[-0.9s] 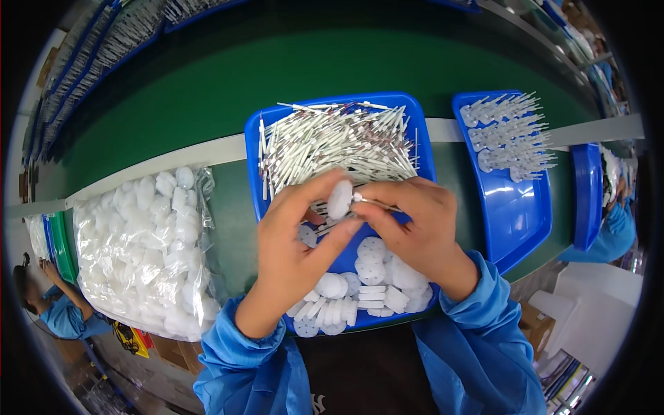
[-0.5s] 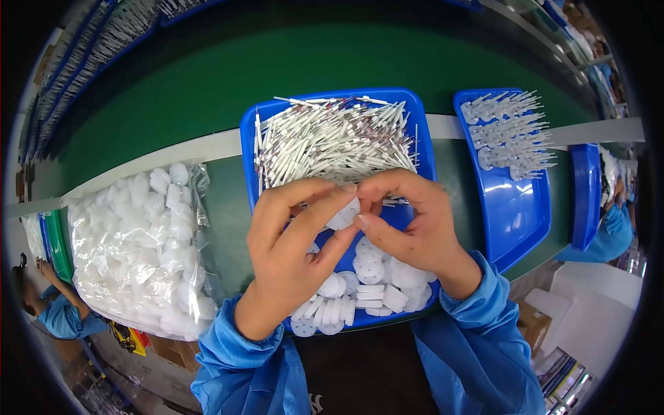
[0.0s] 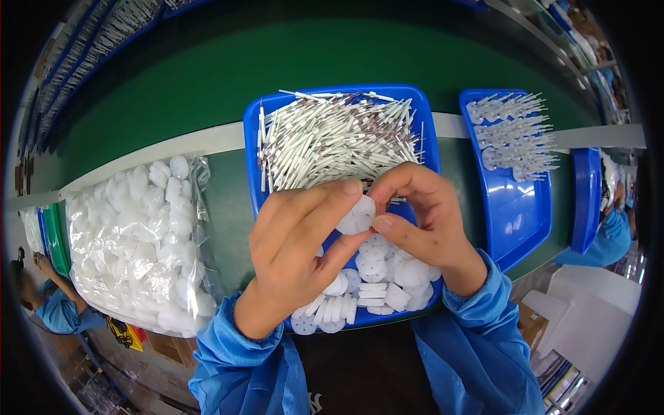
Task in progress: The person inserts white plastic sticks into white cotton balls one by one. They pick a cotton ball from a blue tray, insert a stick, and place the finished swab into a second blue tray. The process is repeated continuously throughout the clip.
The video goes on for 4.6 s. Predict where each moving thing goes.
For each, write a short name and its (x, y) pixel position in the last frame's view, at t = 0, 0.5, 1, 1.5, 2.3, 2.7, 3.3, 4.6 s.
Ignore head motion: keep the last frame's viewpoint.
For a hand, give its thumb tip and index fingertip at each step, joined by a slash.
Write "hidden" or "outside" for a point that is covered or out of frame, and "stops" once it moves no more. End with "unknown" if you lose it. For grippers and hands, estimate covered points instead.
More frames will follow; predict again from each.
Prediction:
white perforated plastic disc: (356, 215) (360, 218) (305, 197) (333, 199) (341, 202) (347, 206) (358, 212) (327, 211)
thin white stick: hidden hidden (327, 239) (350, 236) (367, 227) hidden hidden (336, 253)
thin white stick: hidden hidden hidden (379, 218) (373, 204) (366, 196) hidden (348, 248)
left hand: (359, 228)/(362, 194) (357, 232)/(360, 198) (297, 211)/(312, 174) (336, 213)/(336, 169) (330, 210)/(344, 181) (344, 226)/(344, 190) (357, 230)/(361, 202) (341, 221)/(337, 191)
right hand: (369, 225)/(370, 200) (370, 229)/(368, 199) (378, 221)/(378, 215) (378, 220)/(376, 207) (360, 212)/(367, 201) (363, 208)/(370, 196) (368, 221)/(367, 188) (383, 204)/(383, 201)

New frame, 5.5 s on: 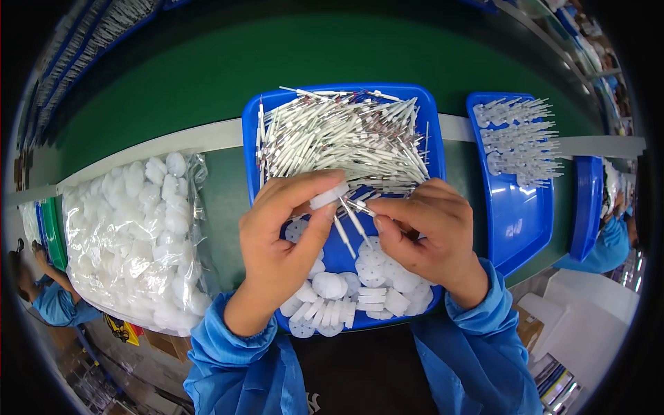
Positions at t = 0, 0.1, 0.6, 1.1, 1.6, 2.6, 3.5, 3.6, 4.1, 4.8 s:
white perforated plastic disc: (329, 195) (335, 199) (344, 208) (356, 210) (359, 217) (365, 215) (347, 208) (344, 209) (337, 198) (351, 206)
thin white stick: (344, 237) (350, 236) (363, 238) hidden hidden hidden (340, 253) (337, 252) (349, 239) (361, 240)
thin white stick: (356, 222) (361, 222) hidden hidden hidden hidden (354, 244) (350, 249) (352, 235) (364, 236)
thin white stick: (370, 213) (373, 211) (363, 201) hidden hidden hidden (367, 239) (365, 240) (367, 225) hidden
thin white stick: hidden hidden hidden hidden hidden hidden (369, 220) (379, 218) (375, 215) (368, 204)
left hand: (330, 209)/(333, 177) (332, 211)/(341, 180) (339, 222)/(347, 187) (358, 230)/(352, 193) (352, 230)/(358, 205) (348, 230)/(364, 204) (342, 215)/(353, 187) (336, 216)/(345, 185) (335, 214)/(342, 181) (339, 223)/(352, 192)
right hand: (380, 222)/(374, 208) (376, 221)/(375, 204) (366, 210)/(375, 203) (380, 216)/(379, 183) (370, 227)/(371, 197) (369, 229)/(375, 202) (386, 235)/(396, 225) (376, 227)/(376, 212) (376, 230)/(370, 209) (373, 216)/(378, 203)

